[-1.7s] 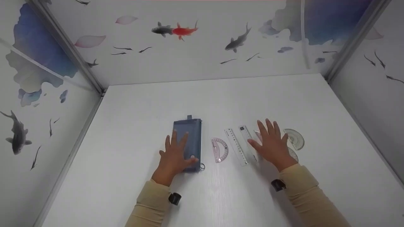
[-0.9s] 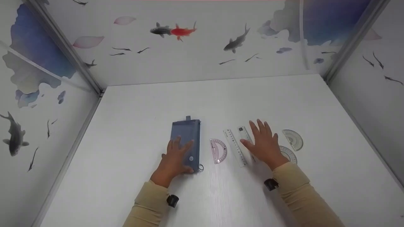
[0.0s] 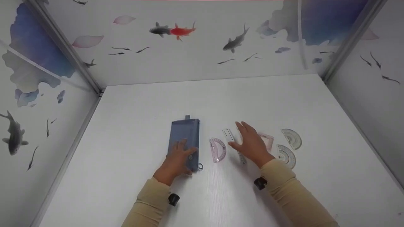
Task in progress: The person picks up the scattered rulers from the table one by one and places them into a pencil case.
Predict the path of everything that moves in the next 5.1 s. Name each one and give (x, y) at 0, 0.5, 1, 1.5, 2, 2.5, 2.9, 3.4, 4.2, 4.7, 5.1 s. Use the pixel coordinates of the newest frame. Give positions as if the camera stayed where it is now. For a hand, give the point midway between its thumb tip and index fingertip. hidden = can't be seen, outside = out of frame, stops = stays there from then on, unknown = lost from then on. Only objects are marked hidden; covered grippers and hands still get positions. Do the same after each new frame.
right hand: (236, 133) (230, 136) (227, 139) (224, 141) (222, 143) (223, 145) stops

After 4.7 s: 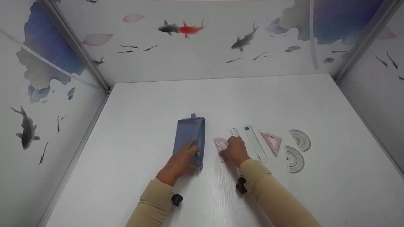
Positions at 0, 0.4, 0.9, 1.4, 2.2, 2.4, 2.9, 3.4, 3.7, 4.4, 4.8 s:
pink protractor: (222, 148) (220, 147) (220, 147) (220, 145) (218, 145) (216, 144) (213, 144) (211, 144) (208, 142) (203, 142) hidden
right hand: (226, 149) (227, 147) (228, 146) (229, 144) (226, 144) (224, 143) (220, 143) (217, 143) (213, 141) (206, 143) (205, 144)

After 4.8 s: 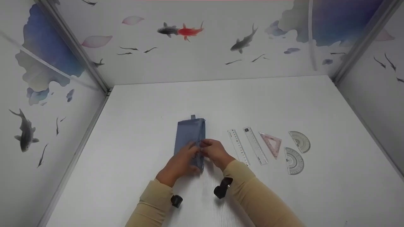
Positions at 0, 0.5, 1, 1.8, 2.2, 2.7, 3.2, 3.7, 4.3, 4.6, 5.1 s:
right hand: (204, 146) (203, 147) (204, 144) (212, 140) (216, 140) (226, 137) (236, 135) (240, 138) (242, 144) (242, 147) (244, 149)

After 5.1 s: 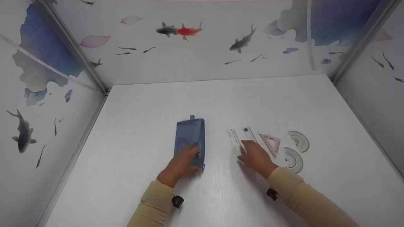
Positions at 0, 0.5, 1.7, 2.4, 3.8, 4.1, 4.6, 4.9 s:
clear straight ruler: (237, 147) (237, 147) (238, 147) (237, 146) (235, 144) (234, 143) (232, 142) (230, 141)

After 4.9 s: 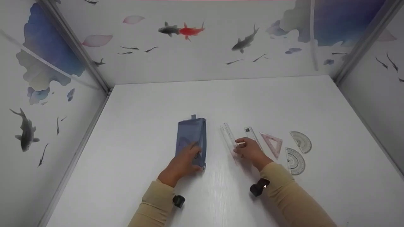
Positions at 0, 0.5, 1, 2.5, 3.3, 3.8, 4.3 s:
clear straight ruler: (232, 141) (227, 140) (220, 142) (208, 141) hidden hidden hidden
right hand: (237, 146) (232, 145) (225, 146) (211, 146) (207, 147) (207, 146) (212, 143)

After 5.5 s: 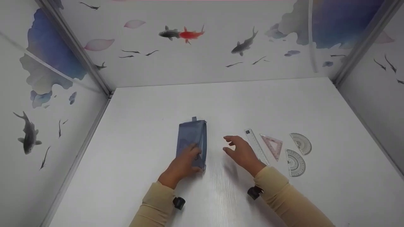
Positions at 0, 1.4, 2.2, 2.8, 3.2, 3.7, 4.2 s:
right hand: (227, 144) (245, 144) (255, 145) (259, 146) (261, 147) (262, 149) (263, 150)

